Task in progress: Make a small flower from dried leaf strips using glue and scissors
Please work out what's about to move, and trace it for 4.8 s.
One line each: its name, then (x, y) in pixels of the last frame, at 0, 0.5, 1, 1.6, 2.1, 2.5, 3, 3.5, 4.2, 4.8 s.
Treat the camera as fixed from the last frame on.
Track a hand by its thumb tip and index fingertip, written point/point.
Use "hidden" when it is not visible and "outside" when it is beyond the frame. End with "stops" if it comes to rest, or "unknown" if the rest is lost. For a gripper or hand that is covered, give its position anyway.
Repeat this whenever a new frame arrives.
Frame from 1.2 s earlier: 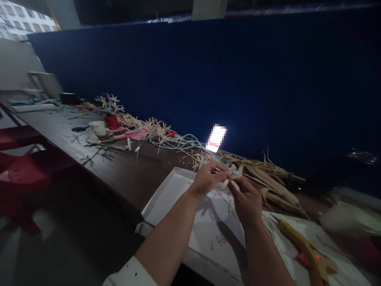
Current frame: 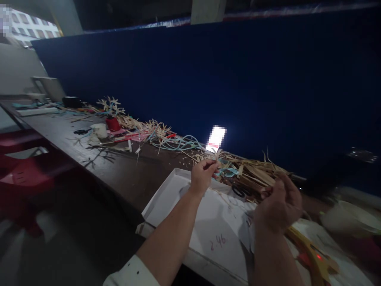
small dried leaf flower: (218, 161) (224, 162) (223, 162) (215, 160) (211, 158) stops
black-handled scissors: (236, 190) (235, 187) (252, 172) (238, 176) (229, 182) (228, 183) (226, 186) stops
left hand: (219, 163)/(219, 164) (224, 166)/(222, 165) (219, 165)/(220, 163) (209, 163)/(213, 160) (206, 160)/(207, 156) stops
right hand: (276, 179)/(278, 172) (238, 189)/(238, 183) (246, 180)/(251, 171) (239, 177)/(234, 174) (230, 185)/(224, 181) (231, 186)/(226, 183) (228, 190)/(222, 184) stops

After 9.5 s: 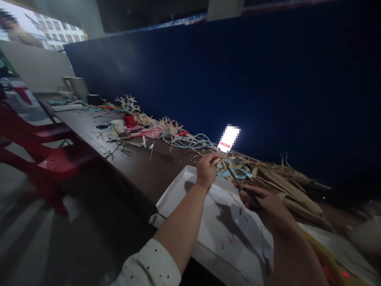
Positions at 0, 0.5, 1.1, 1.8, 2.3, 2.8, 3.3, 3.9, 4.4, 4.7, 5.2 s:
black-handled scissors: (239, 186) (239, 186) (240, 186) (239, 186) (239, 183) (237, 183) (237, 183) (238, 183) (239, 182) (239, 181) (253, 178)
right hand: (240, 192)/(235, 185) (239, 192)/(235, 184) (239, 191)/(236, 185) (239, 191)/(235, 184) (238, 191)/(236, 183) (234, 191)/(234, 181) (235, 189)/(236, 179) (239, 189)/(237, 179) (241, 189)/(238, 178) (239, 187)/(239, 177) (247, 180)/(249, 173)

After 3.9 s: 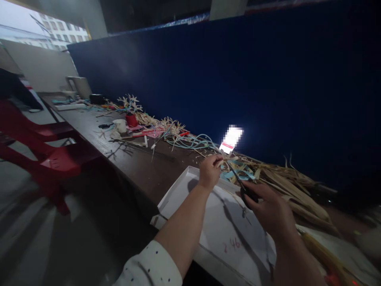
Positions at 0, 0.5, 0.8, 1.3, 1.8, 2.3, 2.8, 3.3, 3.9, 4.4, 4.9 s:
black-handled scissors: (242, 185) (243, 184) (243, 183) (257, 180) (251, 185) (249, 184) (248, 184) (248, 185) (246, 185) (247, 182) (253, 182)
left hand: (220, 163)/(224, 158) (221, 163)/(224, 158) (221, 162)/(223, 158) (224, 162)/(226, 158) (225, 160)/(229, 159) (225, 160)/(229, 157) (228, 159)/(228, 158) (228, 161)/(227, 159) (226, 158)/(226, 161) stops
right hand: (242, 192)/(241, 180) (245, 191)/(242, 180) (243, 190)/(243, 179) (252, 182)/(253, 175) (246, 185)/(245, 180) (245, 186)/(243, 182) (244, 186)/(243, 182) (244, 187)/(243, 182) (240, 187)/(241, 182) (244, 187)/(242, 183) (253, 185)/(248, 181)

